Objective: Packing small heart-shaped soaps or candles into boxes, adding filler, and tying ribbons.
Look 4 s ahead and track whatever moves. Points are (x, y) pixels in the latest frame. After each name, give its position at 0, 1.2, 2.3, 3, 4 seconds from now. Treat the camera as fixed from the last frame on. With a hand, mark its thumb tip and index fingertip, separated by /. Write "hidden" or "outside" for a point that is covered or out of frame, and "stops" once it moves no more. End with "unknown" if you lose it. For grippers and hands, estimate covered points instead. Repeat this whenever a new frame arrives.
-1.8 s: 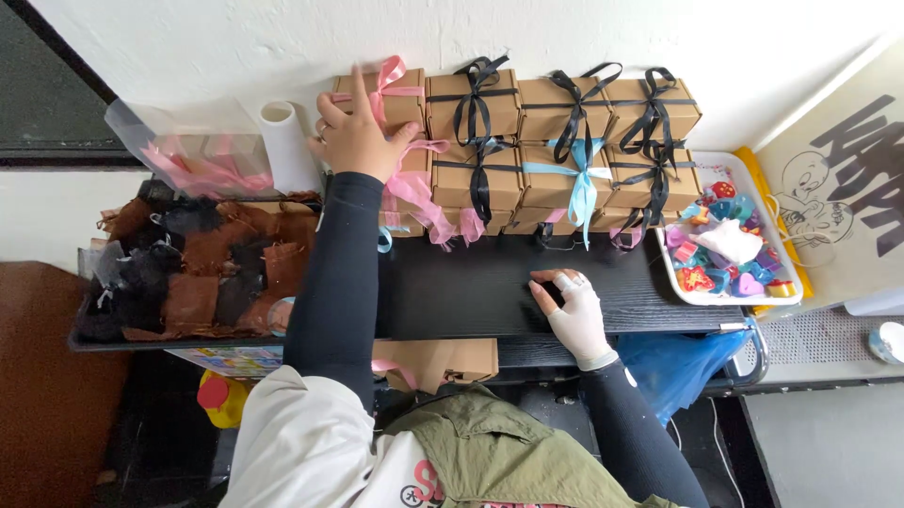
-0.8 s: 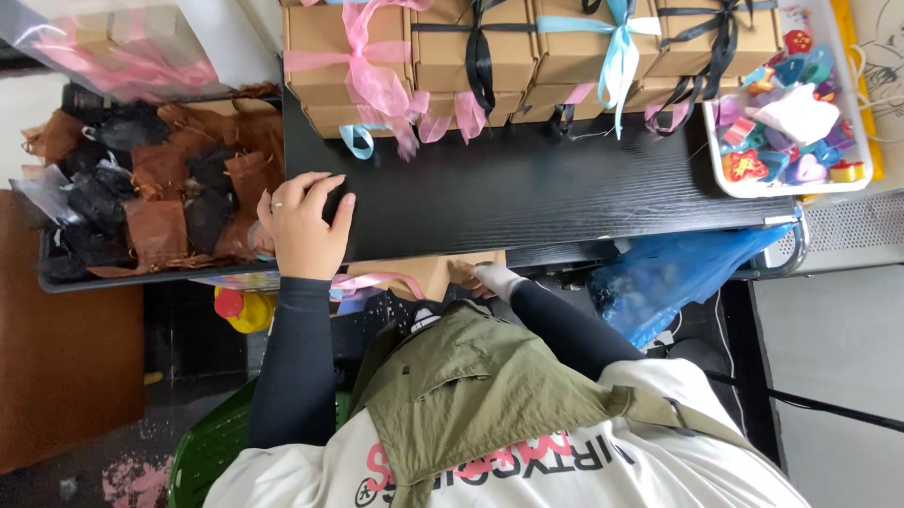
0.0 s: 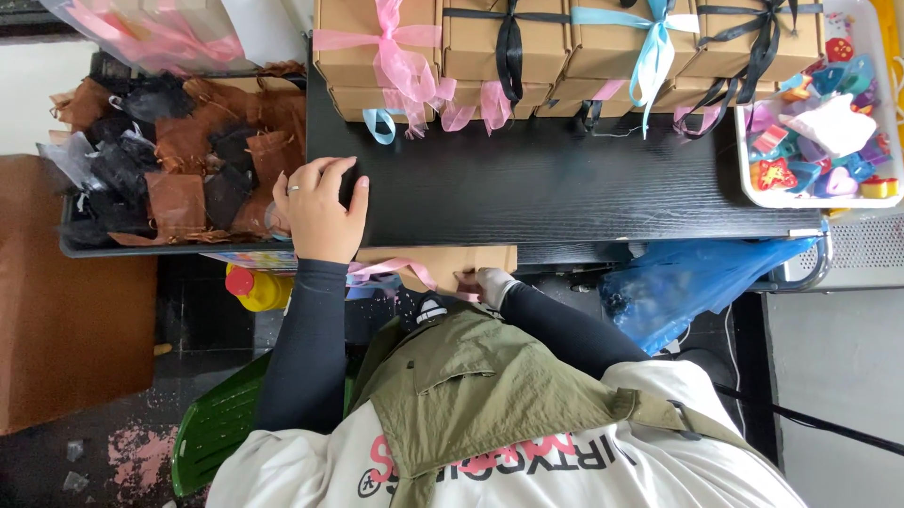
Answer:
open small cardboard box: (455, 271) (546, 303) (536, 207) (534, 177) (532, 176)
loose pink satin ribbon: (393, 267) (432, 309) (469, 203) (331, 266) (309, 276)
left hand: (364, 181)/(352, 164) (499, 328)/(514, 306) (406, 234)/(396, 182) (394, 300)/(393, 288) (298, 254)/(295, 253)
right hand: (459, 275)/(455, 269) (586, 291)/(552, 278) (560, 265)/(553, 258) (543, 238)/(543, 218) (542, 238)/(542, 219)

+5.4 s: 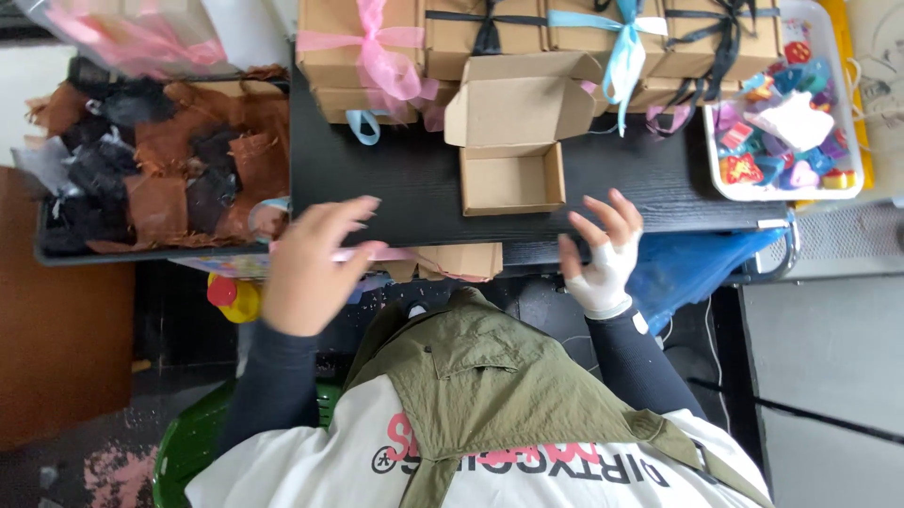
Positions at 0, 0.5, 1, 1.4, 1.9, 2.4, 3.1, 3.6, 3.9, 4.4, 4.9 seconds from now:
loose pink satin ribbon: (360, 254) (424, 250) stops
blue plastic bag: (685, 272) (683, 283) (675, 272) (664, 277) (676, 274) (711, 261) (720, 254) (679, 259) (682, 260) (737, 254) (737, 254)
clump of blue and white shredded paper: hidden hidden hidden hidden hidden (590, 272) (621, 262) (690, 263) (754, 253) (679, 277) (553, 268)
left hand: (380, 247)/(369, 204) (557, 326)/(568, 303) (575, 318)/(572, 306) (567, 270)/(567, 265) (569, 279)/(567, 274) (580, 293)/(577, 244) (578, 275)/(581, 268) (571, 279)/(564, 285) (567, 285)/(570, 284) (589, 262)/(596, 271) (556, 212)/(600, 213)
right hand: (565, 237)/(573, 218) (635, 302)/(640, 304) (599, 259)/(586, 270) (592, 328)/(600, 326) (552, 284)/(556, 284) (592, 269)/(594, 254) (598, 276)/(626, 239) (692, 250)/(689, 249) (769, 258)/(759, 241) (708, 244)/(689, 282) (538, 284)/(546, 225)

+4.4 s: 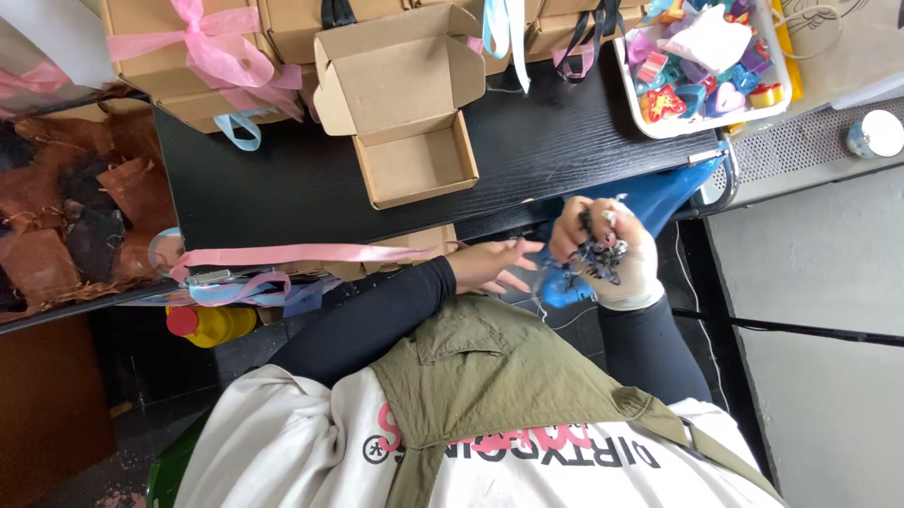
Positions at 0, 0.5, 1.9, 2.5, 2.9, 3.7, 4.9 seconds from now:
open small cardboard box: (411, 141) (411, 141) (425, 162) stops
clump of blue and white shredded paper: (599, 248) (457, 264) (420, 183) (414, 185) (418, 185) (415, 186) (410, 189)
left hand: (523, 239)/(540, 245) (461, 200)/(512, 191) (443, 239)/(417, 206) (415, 237)/(404, 197) (432, 235)/(406, 210) (427, 236)/(400, 213) (424, 242)/(401, 217)
right hand: (621, 208)/(612, 250) (448, 285)/(441, 221) (455, 231)/(454, 195) (461, 233)/(465, 185) (451, 253)/(456, 203) (450, 257)/(454, 190) (439, 260)/(442, 194)

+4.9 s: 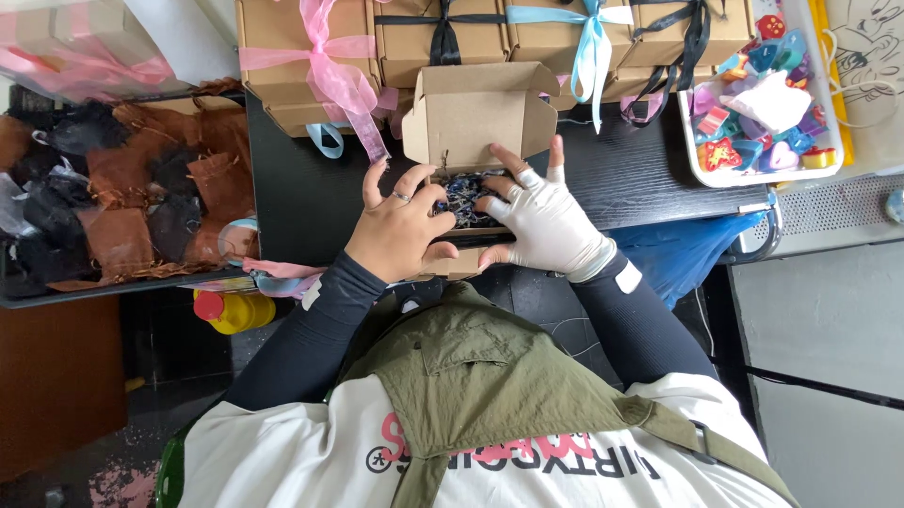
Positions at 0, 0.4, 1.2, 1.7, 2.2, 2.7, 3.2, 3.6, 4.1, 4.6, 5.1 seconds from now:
open small cardboard box: (475, 175) (507, 183) stops
clump of blue and white shredded paper: (466, 199) (477, 198) (510, 208) stops
white wiping cloth: (767, 103) (767, 103) (786, 90) (865, 106) (816, 133) (588, 216) (550, 229) (498, 245) (510, 257) (477, 284) (456, 295)
lavender heart candle: hidden hidden hidden hidden hidden (547, 244) (470, 249) (468, 249) (478, 259) (446, 255) (487, 300)
left hand: (465, 251)/(442, 224) (462, 248)/(450, 215) (464, 240)/(449, 194) (464, 241)/(447, 196) (461, 241)/(447, 198) (498, 269)/(500, 231) (488, 271)/(474, 204) (468, 269)/(458, 210) (488, 287)/(473, 212) (467, 270)/(452, 221) (498, 319)/(492, 272)
right hand: (476, 269)/(483, 205) (502, 256)/(511, 206) (770, 116)/(815, 74) (854, 94)/(878, 81) (739, 136)/(784, 131) (529, 272)/(555, 225) (538, 268)/(533, 204) (480, 280)/(481, 217) (480, 276)/(491, 242) (483, 304)/(473, 283) (514, 302)/(455, 258)

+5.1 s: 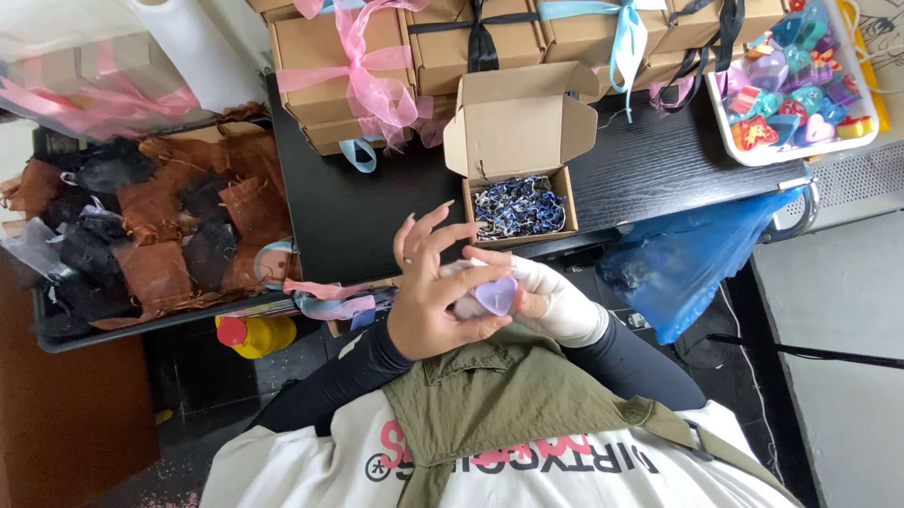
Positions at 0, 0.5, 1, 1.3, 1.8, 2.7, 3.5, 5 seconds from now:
white wiping cloth: (466, 289) (516, 312) (619, 239) hidden hidden (512, 299) (524, 220) (488, 289)
lavender heart candle: (496, 295) (502, 308) (450, 249) (383, 217) stops
blue heart candle: (784, 127) (784, 127) (784, 127) (784, 127) (778, 141) (508, 247) (513, 277) (508, 289)
left hand: (506, 316)/(498, 269) (508, 333)/(513, 290) (475, 278)/(451, 227) (401, 231)/(375, 203) (403, 227)/(363, 189) (510, 266)/(489, 221) (500, 293)/(500, 247) (515, 303)/(520, 260)
right hand: (522, 296)/(460, 258) (514, 315)/(491, 317) (584, 241)/(586, 253) (764, 146)/(771, 136) (777, 154)/(785, 146) (528, 246)/(513, 246) (549, 224)/(540, 190) (527, 294)/(481, 249)

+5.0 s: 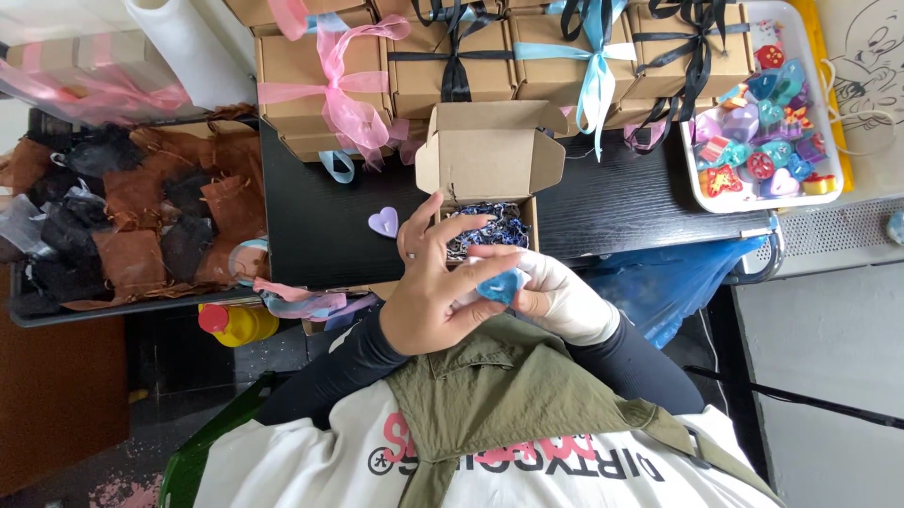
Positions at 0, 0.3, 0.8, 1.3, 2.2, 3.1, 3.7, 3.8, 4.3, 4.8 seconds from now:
white wiping cloth: (480, 289) (510, 325) (509, 289) hidden hidden (470, 260) (505, 258) (498, 249) (514, 289) (512, 322)
blue heart candle: (499, 286) (506, 299) (462, 287) (354, 238) stops
round red patterned candle: (760, 167) (760, 167) (760, 167) (760, 167) (748, 184) (461, 290) (443, 269) (464, 283) (514, 325) (509, 309)
left hand: (506, 305)/(514, 262) (499, 339)/(522, 277) (486, 319)/(471, 261) (374, 245)/(348, 220) (371, 234)/(329, 196) (468, 295)/(442, 236) (449, 280)/(409, 242) (463, 296)/(431, 257) (506, 336)/(508, 298) (495, 322)/(489, 255)
right hand: (518, 296)/(477, 250) (524, 312)/(485, 292) (502, 297)/(495, 288) (746, 205)/(754, 198) (703, 201)/(735, 176) (471, 295)/(467, 241) (532, 280)/(528, 227) (522, 269)/(516, 216) (524, 333)/(486, 271) (522, 308)/(489, 298)

